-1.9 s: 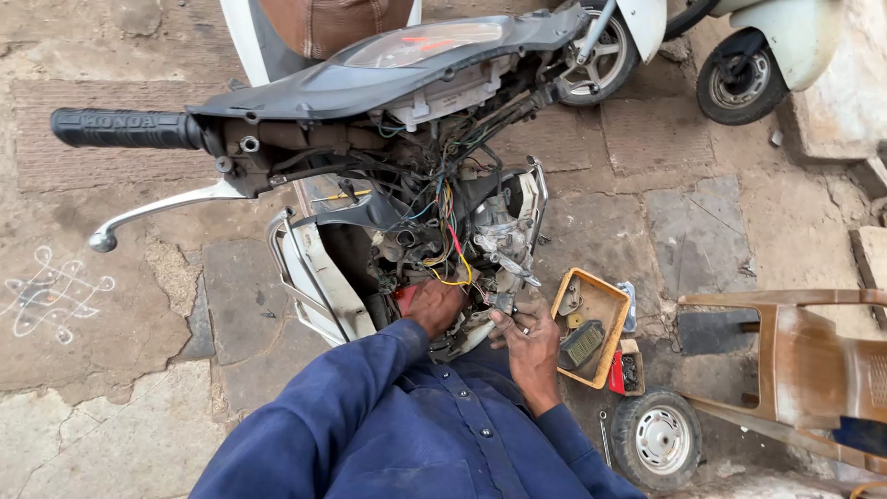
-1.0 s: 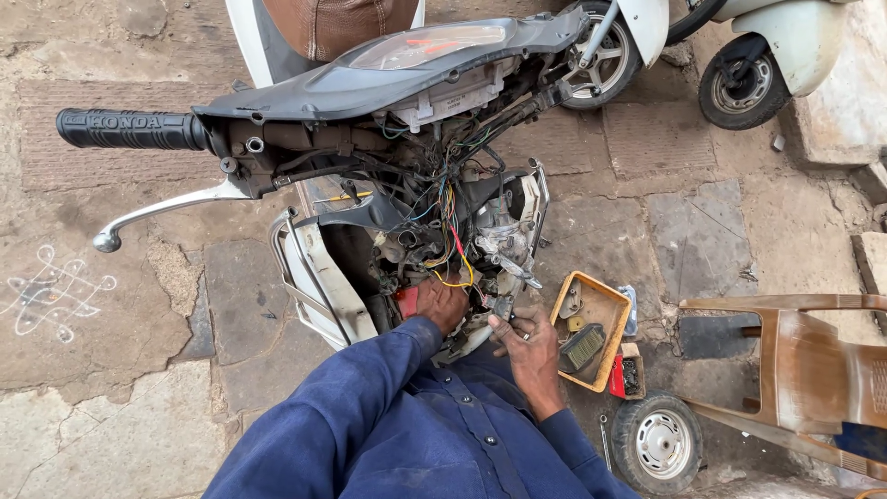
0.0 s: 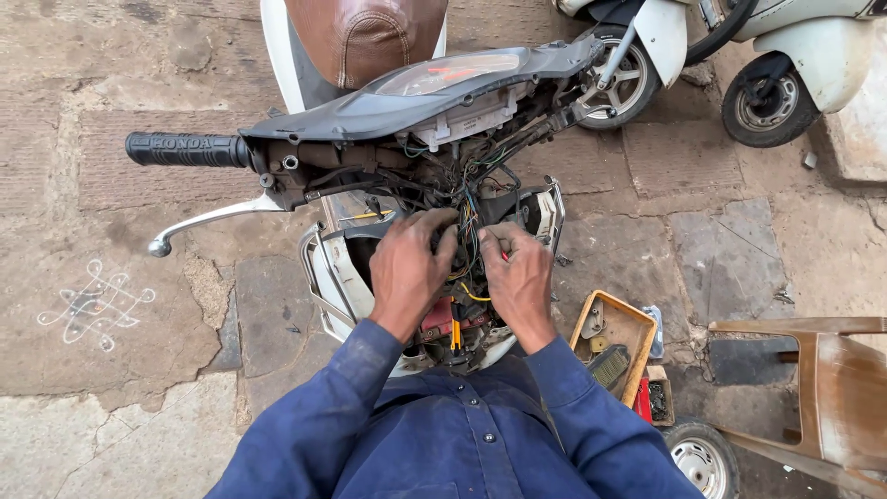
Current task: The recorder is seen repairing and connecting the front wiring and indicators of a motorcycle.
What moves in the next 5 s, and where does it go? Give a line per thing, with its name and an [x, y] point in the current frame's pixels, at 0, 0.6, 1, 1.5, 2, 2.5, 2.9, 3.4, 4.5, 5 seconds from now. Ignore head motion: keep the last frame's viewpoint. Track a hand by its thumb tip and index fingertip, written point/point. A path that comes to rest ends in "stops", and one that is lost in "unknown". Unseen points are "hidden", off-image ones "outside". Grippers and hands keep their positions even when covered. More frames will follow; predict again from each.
yellow jumper wire with red end: [478, 294] [480, 308] [475, 273] [484, 270] [483, 272] [471, 330] [470, 328] [511, 333] hidden hidden
thin blue harness wire: [456, 212] [461, 223] [455, 224] [454, 226] [453, 228] [453, 231] [451, 228] [452, 220] [445, 213] [443, 217]
left hand: [451, 233]/[450, 213] [457, 224]/[450, 222] [452, 228]/[442, 232] [445, 233]/[448, 224] [441, 236]/[443, 226] [448, 238]/[446, 237] [453, 233]/[443, 230] [445, 227]/[433, 229] [442, 222]/[438, 222] [436, 226]/[443, 215]
right hand: [482, 234]/[483, 237] [475, 231]/[477, 228] [464, 256]/[469, 250] [469, 243]/[471, 247] [466, 245]/[468, 247] [470, 251]/[472, 249] [464, 242]/[468, 244] [571, 294]/[556, 294] [485, 334]/[500, 324] [478, 330]/[492, 319]

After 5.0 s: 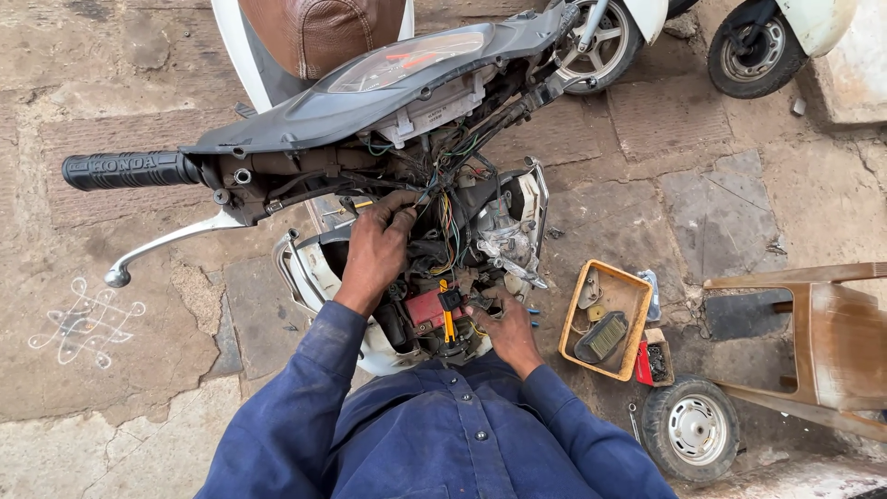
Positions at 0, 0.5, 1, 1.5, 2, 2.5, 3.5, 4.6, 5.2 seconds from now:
small grey flasher relay: [484, 305] [483, 305] [482, 306] [482, 307] [494, 307] [483, 326] [456, 351] [462, 343] [479, 321]
left hand: [410, 211]/[417, 198] [418, 207]/[424, 205] [429, 192]/[426, 215] [430, 197]/[420, 223] [429, 195]/[420, 209] stops
right hand: [469, 311]/[483, 298] [466, 311]/[480, 299] [463, 313]/[476, 300] [461, 313]/[477, 299] [484, 316]/[497, 292] [480, 328]/[480, 313] [459, 363]/[448, 344] [445, 362]/[450, 336] [462, 335]/[472, 306]

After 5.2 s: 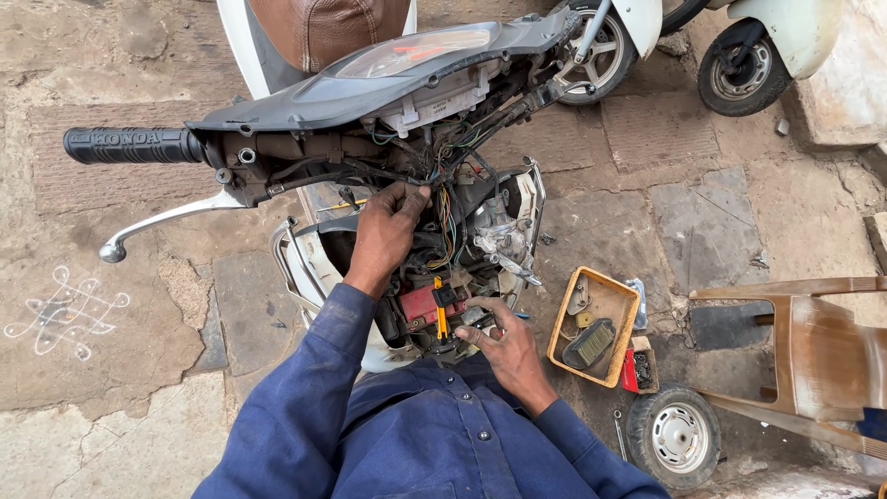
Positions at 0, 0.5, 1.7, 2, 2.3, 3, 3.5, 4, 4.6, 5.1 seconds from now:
yellow jumper wire with red end: hidden hidden [488, 322] [484, 352] [483, 363] [545, 281] [555, 239] [558, 237] [549, 293] [551, 274]
small grey flasher relay: [474, 317] [465, 319] [492, 293] [488, 296] [469, 288] stops
clear indicator lamp with orange bulb: [499, 236] [499, 236] [499, 236] [499, 236] [499, 236] [521, 234] [538, 180] [532, 190] [498, 227] [498, 227]
thin blue harness wire: [428, 182] [429, 185] [427, 185] [429, 186] [422, 202] stops
left hand: [425, 189]/[425, 207] [426, 192]/[427, 209] [424, 193]/[427, 211] [426, 194]/[428, 211] [399, 206]/[401, 201] [381, 267]/[364, 253] [457, 284]/[457, 278] [453, 283]/[451, 279] [481, 277]/[480, 276] [472, 287]/[470, 285]
right hand: [456, 332]/[467, 305] [457, 332]/[460, 309] [490, 303]/[501, 295] [492, 299]/[495, 300] [482, 308]/[501, 298] [551, 243]/[565, 250] [587, 160]/[596, 172] [588, 172]/[591, 167] [560, 258]/[561, 245] [506, 175]/[509, 164]

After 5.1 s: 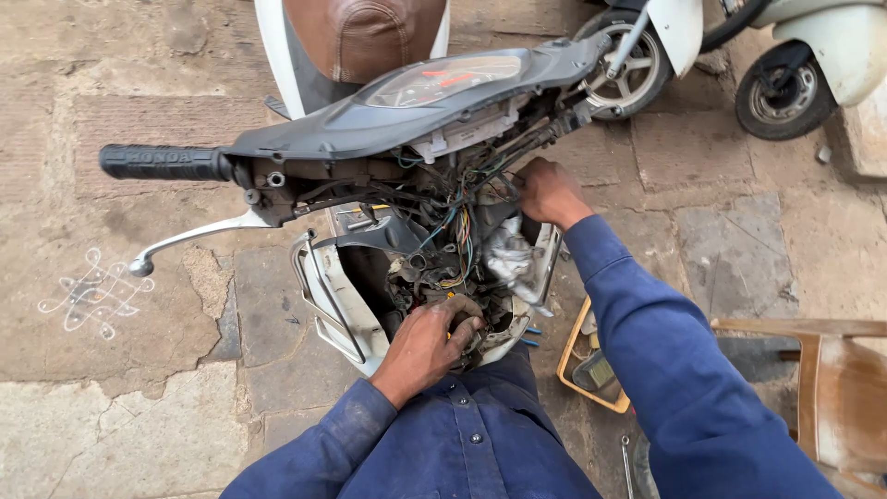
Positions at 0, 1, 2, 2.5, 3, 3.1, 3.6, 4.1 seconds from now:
yellow jumper wire with red end: [560, 309] [570, 268] [469, 407] hidden hidden hidden [355, 49] [300, 34]
left hand: [478, 322]/[476, 317] [408, 269]/[392, 256] [349, 276]/[354, 269] [236, 297]/[238, 289] [163, 247]/[164, 251] [160, 225]/[164, 231] [195, 73]/[201, 81] [317, 50]/[323, 59]
right hand: [523, 197]/[527, 186] [578, 249]/[582, 252] [488, 383]/[498, 388] unknown

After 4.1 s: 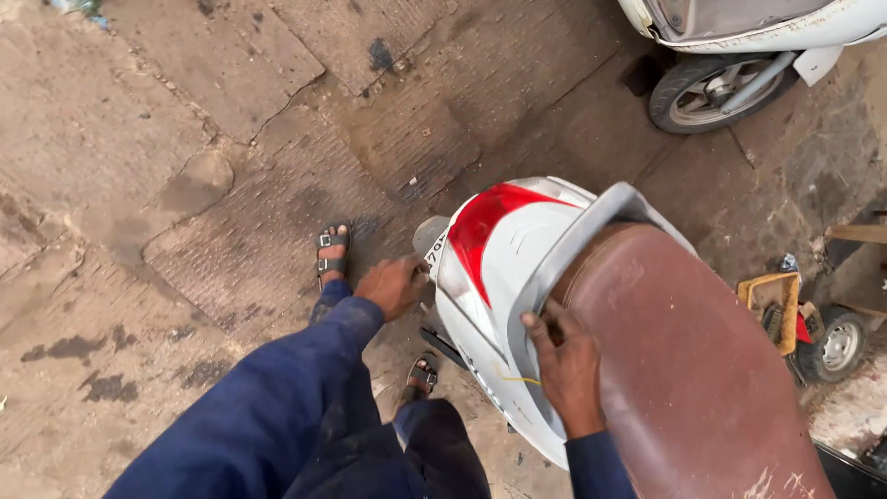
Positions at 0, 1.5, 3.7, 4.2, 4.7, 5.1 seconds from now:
yellow jumper wire with red end: [521, 380] hidden [777, 498] outside outside hidden
small grey flasher relay: hidden hidden [785, 471] outside outside outside
left hand: [426, 280]/[426, 272] [452, 300]/[447, 270] unknown
right hand: [535, 317]/[551, 313] [514, 373]/[533, 361] [801, 471]/[789, 461] outside outside outside

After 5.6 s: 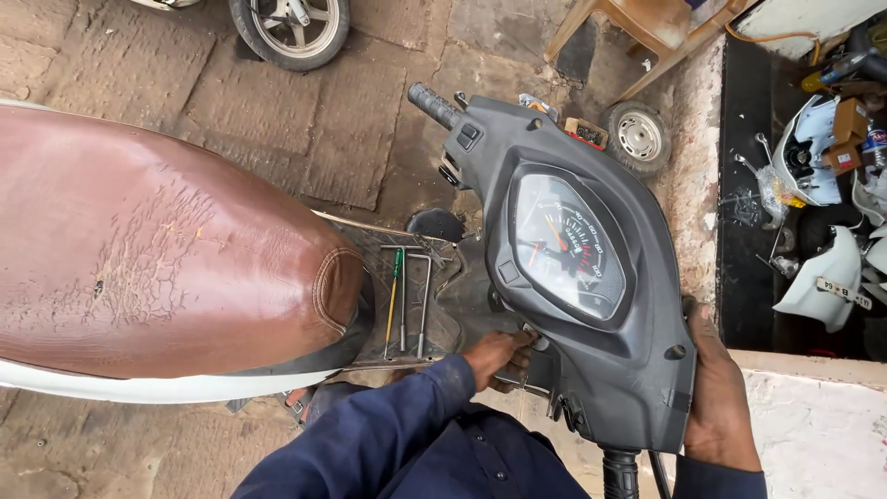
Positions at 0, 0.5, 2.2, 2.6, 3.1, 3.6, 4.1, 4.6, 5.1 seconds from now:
yellow jumper wire with red end: hidden hidden hidden hidden hidden [662, 304] [592, 359] [665, 341] [634, 231]
small grey flasher relay: hidden hidden hidden hidden hidden hidden [580, 293] [642, 292] [618, 203]
left hand: [535, 333]/[529, 355] [539, 333]/[529, 360] [125, 258]/[157, 254] [125, 219]/[164, 217] [246, 318]/[236, 305] [340, 363]/[340, 349] [501, 387]/[494, 366] [730, 340]/[714, 324] [682, 317]/[656, 308]
right hand: [704, 305]/[667, 296] [717, 325]/[674, 319] unknown

